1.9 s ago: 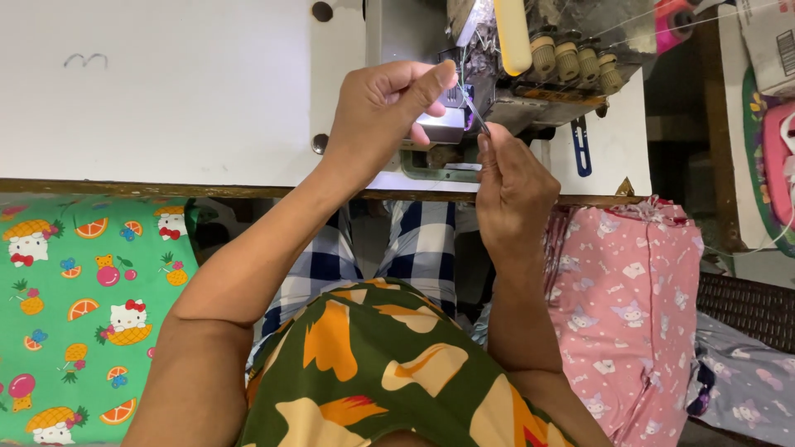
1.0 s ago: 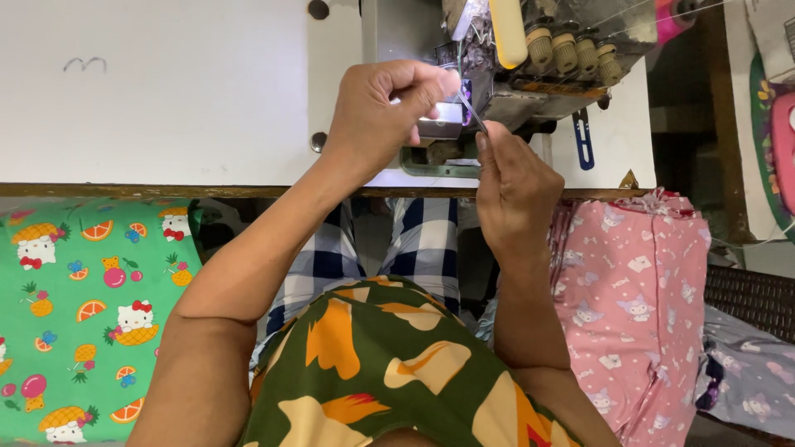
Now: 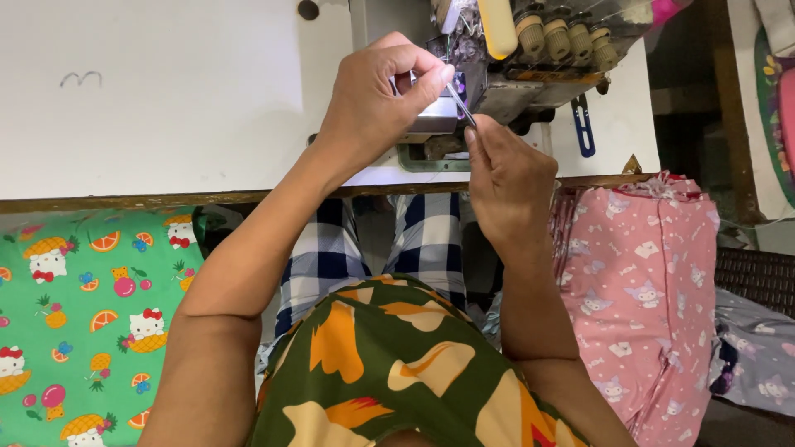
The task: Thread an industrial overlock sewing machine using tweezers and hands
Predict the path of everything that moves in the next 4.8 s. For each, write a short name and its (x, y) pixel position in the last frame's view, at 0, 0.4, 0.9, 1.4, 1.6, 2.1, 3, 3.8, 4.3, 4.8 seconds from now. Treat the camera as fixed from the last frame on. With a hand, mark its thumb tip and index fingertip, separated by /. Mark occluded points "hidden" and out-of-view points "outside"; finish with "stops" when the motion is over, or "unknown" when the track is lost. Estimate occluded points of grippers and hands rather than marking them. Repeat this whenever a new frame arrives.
left hand: (446, 72)/(441, 92) (445, 65)/(446, 88) (439, 61)/(441, 89) (421, 54)/(438, 48) (431, 54)/(445, 50) (443, 58)/(450, 53) (459, 42)/(433, 71) (433, 62)/(450, 51) (431, 62)/(445, 52) (429, 63)/(443, 53)
right hand: (472, 129)/(468, 125) (470, 132)/(470, 120) (471, 132)/(470, 130) (470, 128)/(485, 158) (470, 128)/(480, 160) (475, 134)/(490, 162) (470, 135)/(487, 166) (471, 116)/(470, 150) stops

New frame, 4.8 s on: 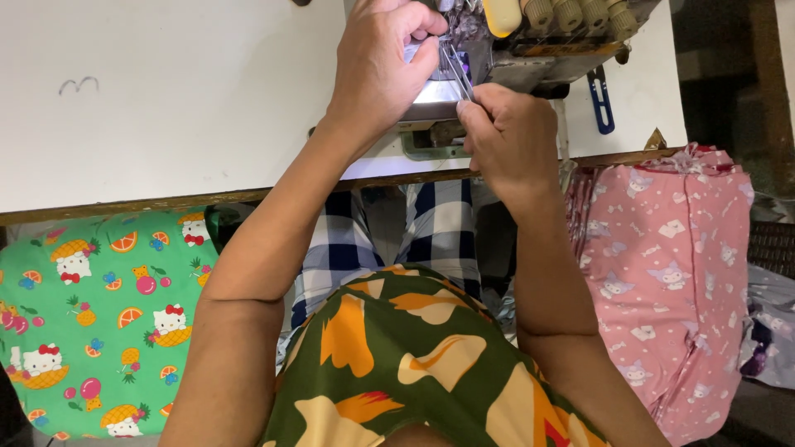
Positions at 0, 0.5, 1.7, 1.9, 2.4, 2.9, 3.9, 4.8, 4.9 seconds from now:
metal tweezers: (462, 81) (460, 70) (470, 108) (472, 105) (476, 98) (558, 117) (662, 141) (545, 137) (527, 136)
thin green sewing thread: hidden hidden (448, 34) (449, 36) (443, 27) (442, 51) hidden (494, 65) (482, 55)
left hand: (425, 45)/(439, 33) (428, 43)/(440, 38) (451, 57)/(449, 79) (452, 60)/(452, 84) (429, 40)/(449, 60) (437, 156)/(433, 163) (461, 66)/(464, 82) (475, 185)/(490, 183) (467, 142)/(485, 116)
right hand: (468, 103)/(477, 140) (473, 93)/(476, 137) (479, 131)/(483, 145) (481, 127)/(485, 138) (486, 124)/(485, 133) (497, 123)/(508, 126) (662, 124)/(655, 129) (483, 123)/(474, 106) (476, 128)/(473, 107)

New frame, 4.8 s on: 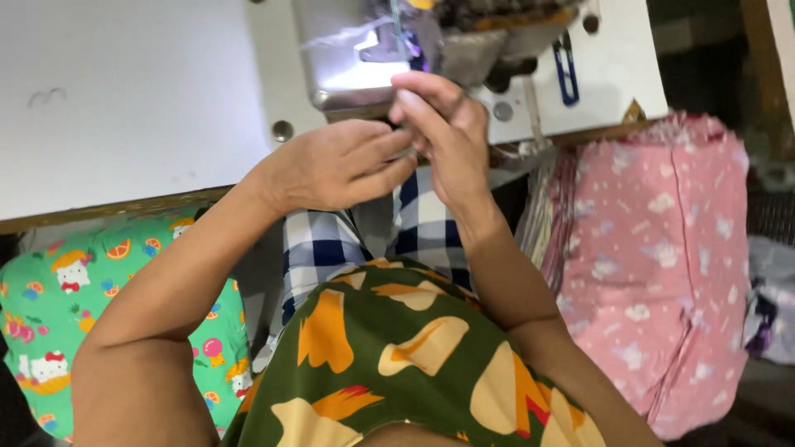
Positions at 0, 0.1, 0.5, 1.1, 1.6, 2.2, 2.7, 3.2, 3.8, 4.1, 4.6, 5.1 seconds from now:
metal tweezers: (472, 108) (452, 108) (448, 116) (447, 137) (591, 107) (491, 63) (490, 50) (493, 47) (485, 29) stops
thin green sewing thread: (399, 35) (384, 25) outside outside outside (363, 2) outside outside outside outside (350, 1) outside
left hand: (395, 161)/(411, 158) (377, 116)/(393, 88) (381, 71)/(384, 63) (395, 100)/(391, 84) (388, 84)/(390, 88) (374, 77)/(382, 82) (377, 79)/(379, 81) (354, 66)/(372, 70) (372, 62)/(379, 70) (365, 63)/(378, 69) (334, 94)/(367, 97) (340, 98)/(368, 102)
right hand: (402, 97)/(392, 81) (399, 104)/(393, 82) (393, 105)/(385, 101) (399, 126)/(394, 122) (581, 65)/(568, 65) outside outside outside outside outside outside outside

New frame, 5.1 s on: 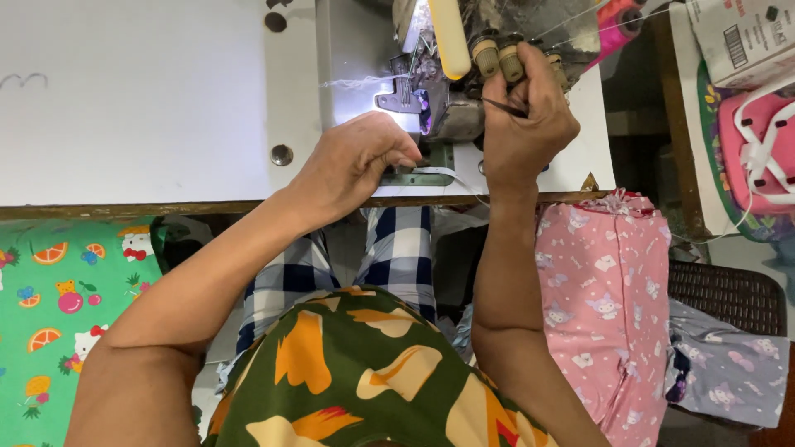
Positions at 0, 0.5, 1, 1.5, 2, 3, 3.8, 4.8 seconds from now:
metal tweezers: (508, 109) (512, 114) (514, 121) (514, 122) (450, 157) (516, 142) (520, 124) (519, 122)
thin green sewing thread: (414, 70) (416, 74) (413, 75) (410, 78) (408, 90) (423, 55) stops
left hand: (382, 147)/(411, 156) (380, 152)/(415, 158) (380, 157)/(412, 163) (389, 147)/(410, 163) (390, 192)/(412, 202) (406, 79)/(423, 80) (407, 80)/(421, 81) (405, 78)/(415, 82)
right hand: (500, 69)/(514, 49) (498, 75)/(531, 46) (504, 68)/(517, 63) (502, 73)/(518, 61) (413, 132)/(408, 119) (494, 90)/(537, 71) (510, 72)/(527, 62) (504, 75)/(524, 59)

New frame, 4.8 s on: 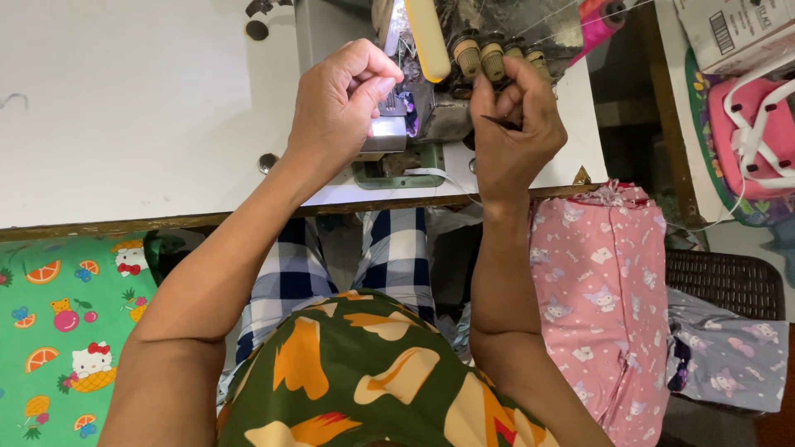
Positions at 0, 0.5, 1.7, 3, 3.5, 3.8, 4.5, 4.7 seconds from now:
metal tweezers: (503, 123) (495, 119) (484, 110) (451, 111) (470, 153) (409, 174) (528, 209) (605, 199)
thin green sewing thread: (401, 60) (400, 61) (398, 62) (383, 83) (389, 81) (396, 85) hidden hidden
left hand: (386, 84)/(396, 88) (388, 83)/(395, 88) (386, 84)/(393, 89) (336, 159)/(365, 149) (341, 184)/(364, 196) (381, 209)/(382, 217) (436, 154)/(425, 162) (447, 156)/(436, 167)
right hand: (485, 76)/(503, 60) (486, 70)/(500, 62) (484, 71)/(498, 48) (480, 76)/(491, 47) (480, 105)/(487, 105) (387, 154)/(397, 145) (484, 198)/(477, 196) (560, 179)/(563, 180)

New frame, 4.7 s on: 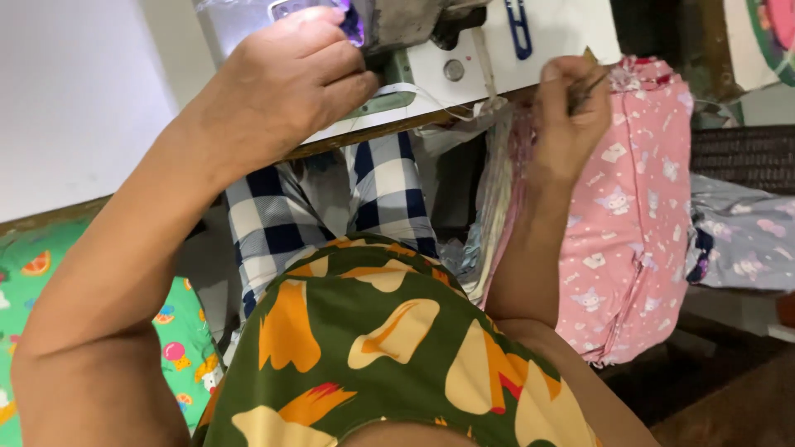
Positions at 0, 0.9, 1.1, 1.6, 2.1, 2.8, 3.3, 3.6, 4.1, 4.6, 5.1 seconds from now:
metal tweezers: (586, 89) outside (503, 54) (503, 54) (503, 54) (503, 54) (503, 54) (503, 54) (503, 54) hidden hidden
left hand: (370, 62)/(361, 80) (323, 49)/(348, 62) (323, 56)/(333, 56) (279, 69)/(307, 69) (271, 73)/(299, 66) (271, 73)/(299, 65) (288, 63)/(295, 71) (272, 60)/(294, 66) (246, 80)/(276, 95) (247, 89)/(280, 101) (273, 90)/(289, 98)
right hand: (545, 67)/(549, 67) (554, 11)/outside (571, 3)/outside outside outside outside outside outside outside outside outside

